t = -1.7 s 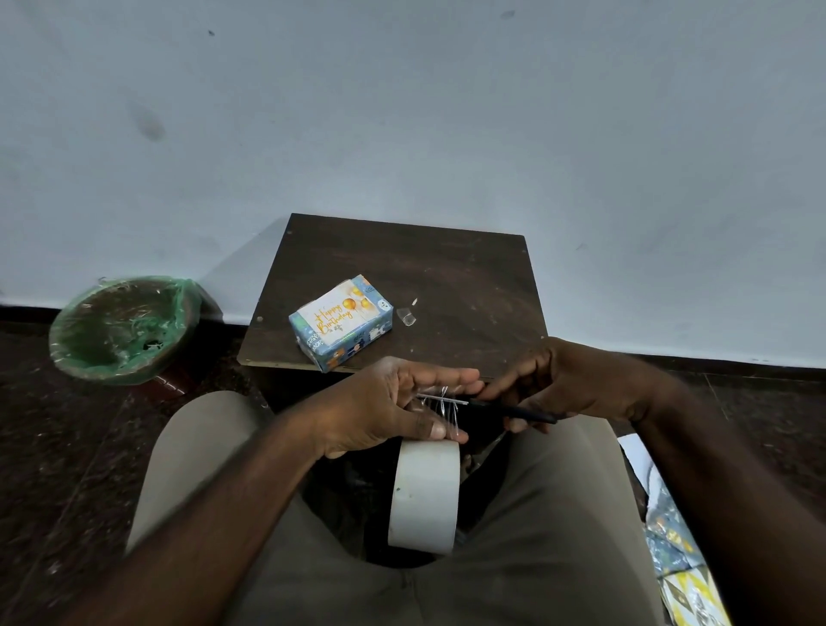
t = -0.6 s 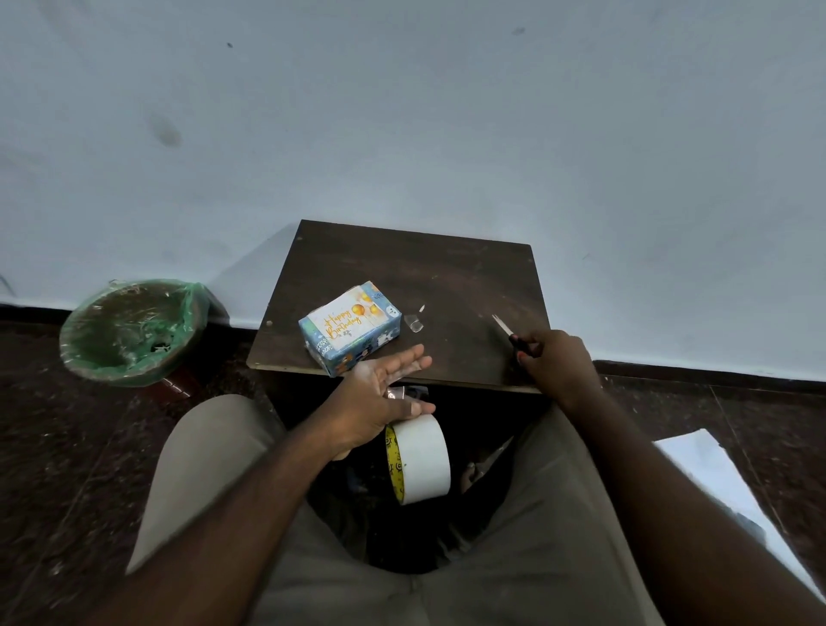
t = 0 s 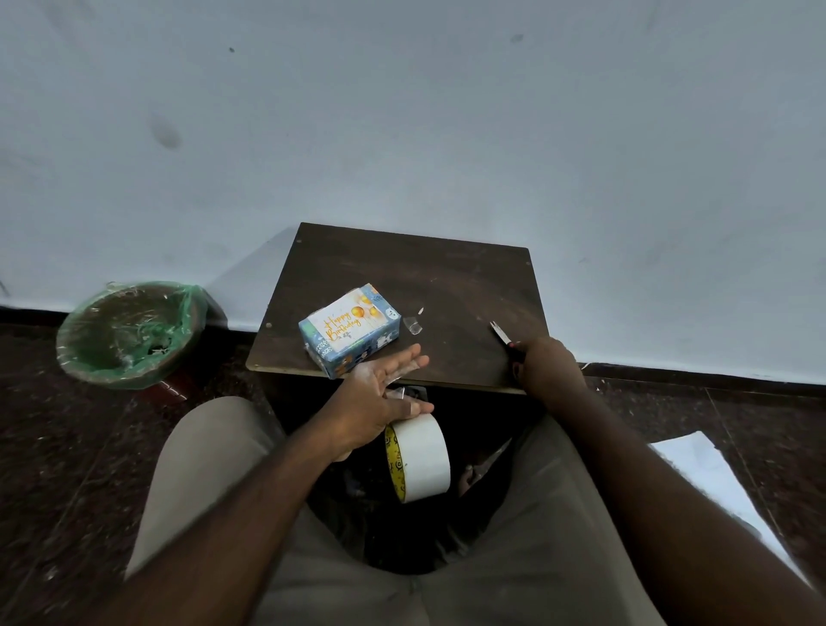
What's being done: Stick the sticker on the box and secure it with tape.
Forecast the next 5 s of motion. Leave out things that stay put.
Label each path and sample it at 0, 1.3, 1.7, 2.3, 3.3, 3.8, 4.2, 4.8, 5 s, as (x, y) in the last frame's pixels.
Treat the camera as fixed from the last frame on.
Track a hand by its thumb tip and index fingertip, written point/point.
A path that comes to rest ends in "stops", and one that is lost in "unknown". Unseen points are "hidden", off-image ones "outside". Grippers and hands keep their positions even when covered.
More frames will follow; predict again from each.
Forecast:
roll of clear tape with yellow core: (417, 458) (476, 371) (491, 348) (491, 363) stops
red and black scissors: (508, 343) (525, 367) stops
small strip of clear tape: (401, 372) hidden hidden (416, 371) (424, 367) (414, 369) (410, 363) (383, 316) (355, 303)
left hand: (423, 412)/(420, 349) (405, 365)/(399, 347) (374, 322)/(413, 342) (341, 317)/(449, 356) (423, 379)/(425, 347) (419, 369)/(424, 368) (406, 363)/(405, 333) (326, 326)/(300, 309) (324, 323)/(313, 311)
right hand: (520, 361)/(511, 347) (467, 365)/(471, 334) (462, 373)/(463, 335) (420, 368)/(415, 366) (424, 359)/(410, 367) (419, 372)/(415, 365) (417, 355)/(410, 351) (391, 317)/(382, 313) (362, 305)/(354, 303)

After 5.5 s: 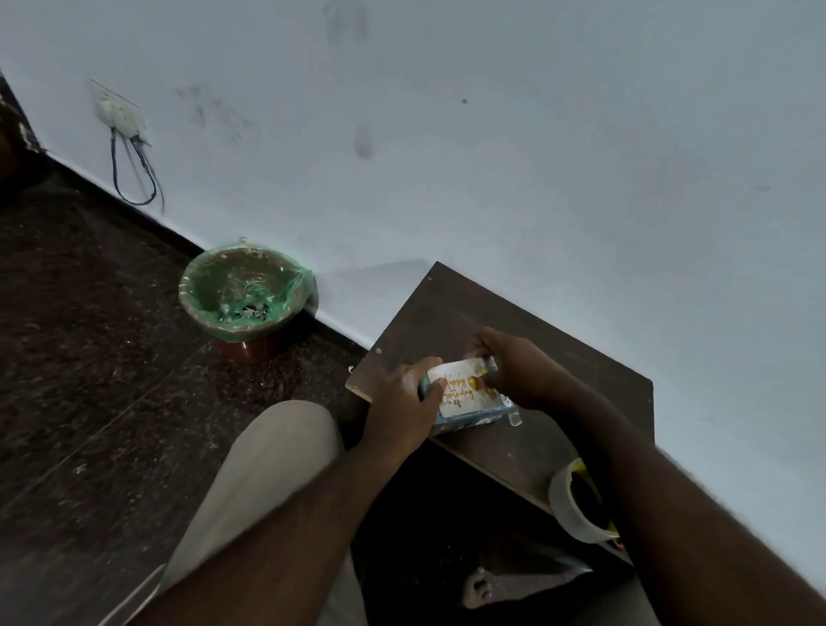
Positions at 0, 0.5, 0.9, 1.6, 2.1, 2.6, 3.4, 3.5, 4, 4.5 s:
small strip of clear tape: (484, 365) (487, 366) (488, 365) (450, 366) (439, 366) (434, 363) hidden hidden hidden hidden
left hand: (441, 376)/(438, 356) (460, 394)/(440, 349) (444, 382)/(432, 357) (437, 373)/(428, 361) (439, 373)/(427, 359) (441, 376)/(430, 362) (440, 377)/(420, 350) (441, 378)/(423, 344) (438, 377)/(426, 365) (439, 378)/(432, 357)
right hand: (481, 379)/(471, 359) (481, 376)/(471, 346) (479, 373)/(474, 341) (457, 361)/(453, 363) (444, 363)/(437, 360) (444, 359)/(429, 357) (446, 357)/(429, 366) (444, 359)/(426, 365) (438, 363)/(446, 365) (442, 365)/(439, 367)

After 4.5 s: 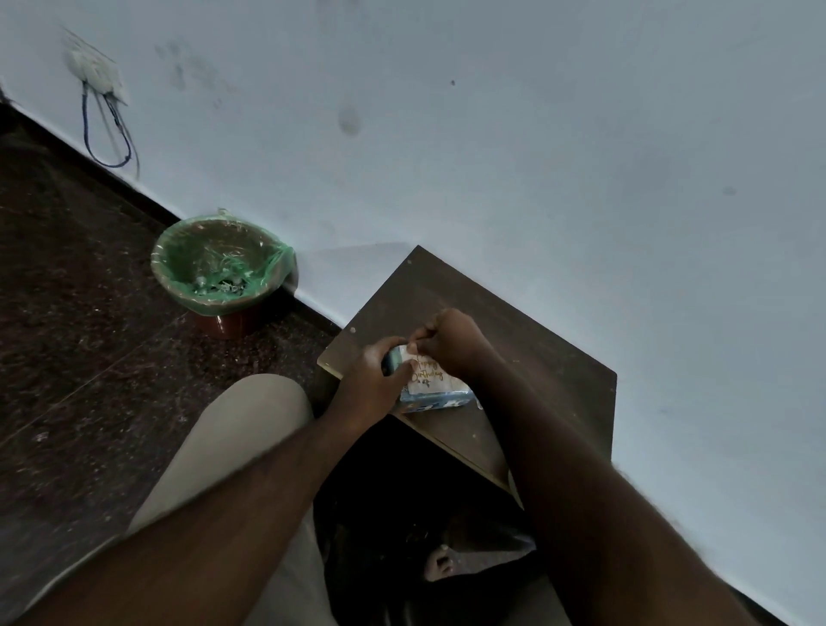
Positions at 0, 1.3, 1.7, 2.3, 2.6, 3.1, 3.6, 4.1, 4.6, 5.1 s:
roll of clear tape with yellow core: (518, 471) (518, 471) (518, 471) (518, 471) (518, 471) (591, 501) (534, 483) (516, 480) (502, 477) (486, 494)
blue gift box with birthday sticker: (429, 378) (422, 380) (418, 379) (413, 375) (448, 386) stops
left hand: (411, 359)/(406, 339) (425, 404)/(403, 352) (427, 404)/(406, 352) (420, 400)/(398, 341) (452, 393)/(432, 323) (489, 477)/(505, 445) (489, 464)/(495, 431) (470, 459)/(475, 414) (465, 454)/(469, 408) (473, 447)/(470, 411)
right hand: (415, 347)/(413, 349) (407, 347)/(411, 349) (409, 338)/(402, 341) (418, 377)/(422, 345) (495, 423)/(504, 402) (524, 493)/(533, 440) (484, 474)/(516, 436) (487, 461)/(498, 446) (485, 445)/(497, 438) (476, 457)/(473, 450)

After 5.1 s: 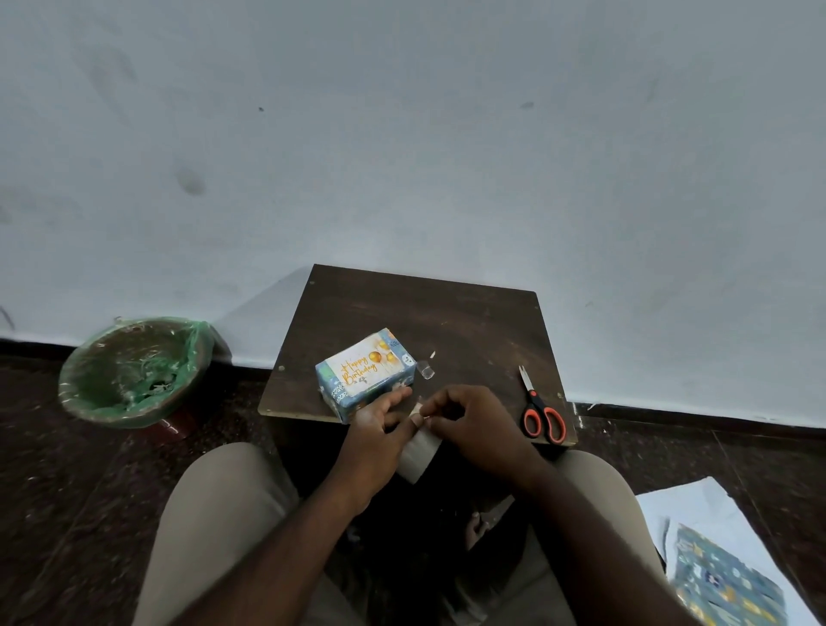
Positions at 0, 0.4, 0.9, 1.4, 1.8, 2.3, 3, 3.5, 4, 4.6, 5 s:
roll of clear tape with yellow core: (417, 445) (425, 439) (421, 452) (428, 460) (432, 457) (466, 495) (456, 471) (456, 480) (450, 485) (450, 491) (444, 478)
left hand: (422, 415)/(410, 385) (424, 415)/(420, 389) (433, 416)/(431, 391) (444, 433)/(445, 396) (451, 435)/(445, 379) (486, 489)/(509, 442) (456, 430)/(473, 400) (446, 430)/(463, 391) (440, 433)/(453, 388) (443, 437)/(445, 389) (431, 431)/(434, 379)
right hand: (427, 421)/(422, 417) (430, 403)/(433, 409) (429, 408)/(430, 415) (442, 406)/(449, 423) (458, 388)/(463, 406) (474, 423)/(455, 400) (452, 449)/(438, 418) (446, 451)/(432, 420) (441, 453)/(425, 432) (444, 450)/(426, 433) (452, 432)/(449, 420)

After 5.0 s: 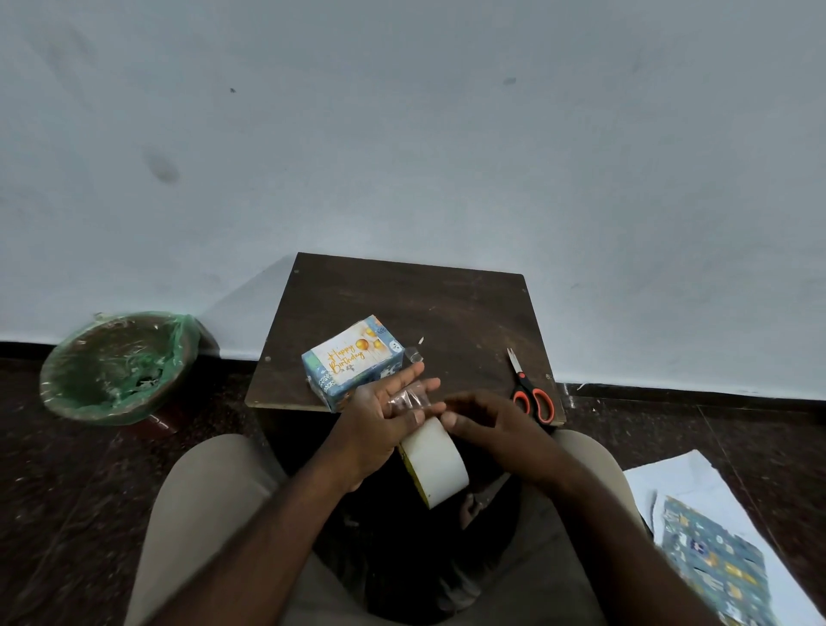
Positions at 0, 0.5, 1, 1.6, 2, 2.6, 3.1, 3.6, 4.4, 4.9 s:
roll of clear tape with yellow core: (432, 462) (419, 456) (416, 459) (412, 459) (424, 481) (425, 510) (421, 518) stops
red and black scissors: (525, 386) (520, 376) (521, 378) (486, 382) (489, 418) (488, 427) (480, 432) stops
left hand: (420, 416)/(421, 364) (406, 410)/(402, 364) (400, 415)/(400, 366) (399, 414)/(398, 368) (417, 430)/(428, 381) (438, 448)/(458, 396) (438, 456)/(460, 404) (438, 454)/(463, 403) (443, 458)/(468, 403) (443, 458)/(467, 402)
right hand: (441, 416)/(437, 405) (529, 386)/(521, 378) (525, 396)/(527, 384) (497, 406)/(486, 395) (505, 435)/(486, 423) (506, 443)/(492, 439) (498, 449)/(476, 443) (503, 448)/(480, 440) (497, 447)/(470, 437) (497, 455)/(473, 441)

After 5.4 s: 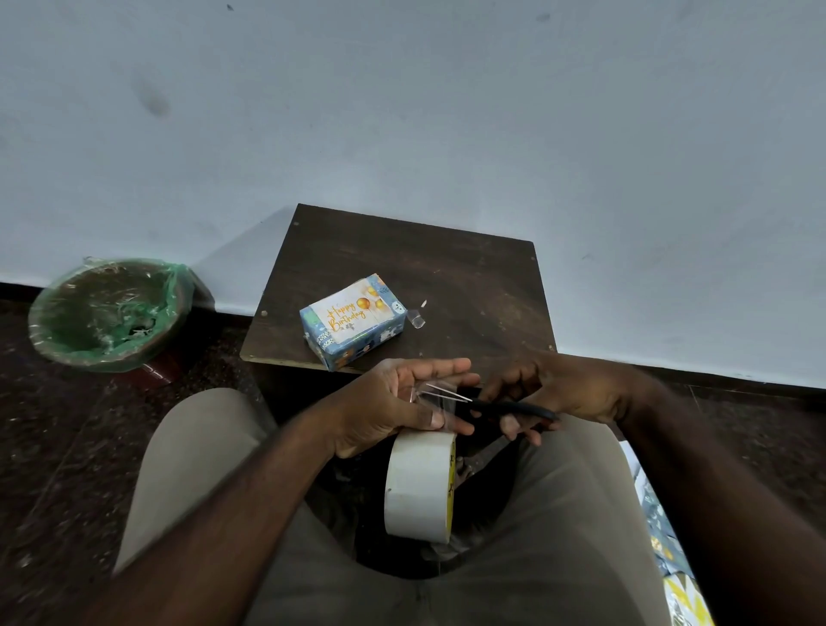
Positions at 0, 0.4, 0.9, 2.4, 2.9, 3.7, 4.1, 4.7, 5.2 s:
roll of clear tape with yellow core: (421, 487) (419, 485) (416, 486) (424, 471) (463, 328) (473, 354) (477, 354) (474, 337) (463, 337)
red and black scissors: (483, 405) (476, 402) (474, 405) (485, 356) (524, 319) (507, 330) (509, 332) (498, 321) (475, 322)
small strip of clear tape: hidden hidden (430, 384) (452, 329) (526, 280) (506, 297) (509, 298) (487, 289) (457, 293)
left hand: (446, 422)/(472, 365) (444, 420)/(471, 364) (443, 424)/(468, 366) (437, 416)/(431, 325) (439, 294)/(428, 243) (486, 356)/(460, 327) (464, 358)/(462, 329) (441, 325)/(450, 319) (431, 350)/(430, 338)
right hand: (500, 426)/(477, 415) (496, 425)/(469, 407) (494, 428)/(468, 410) (484, 376)/(478, 356) (508, 328)/(511, 313) (495, 342)/(497, 330) (494, 344)/(497, 334) (479, 336)/(493, 315) (462, 346)/(474, 315)

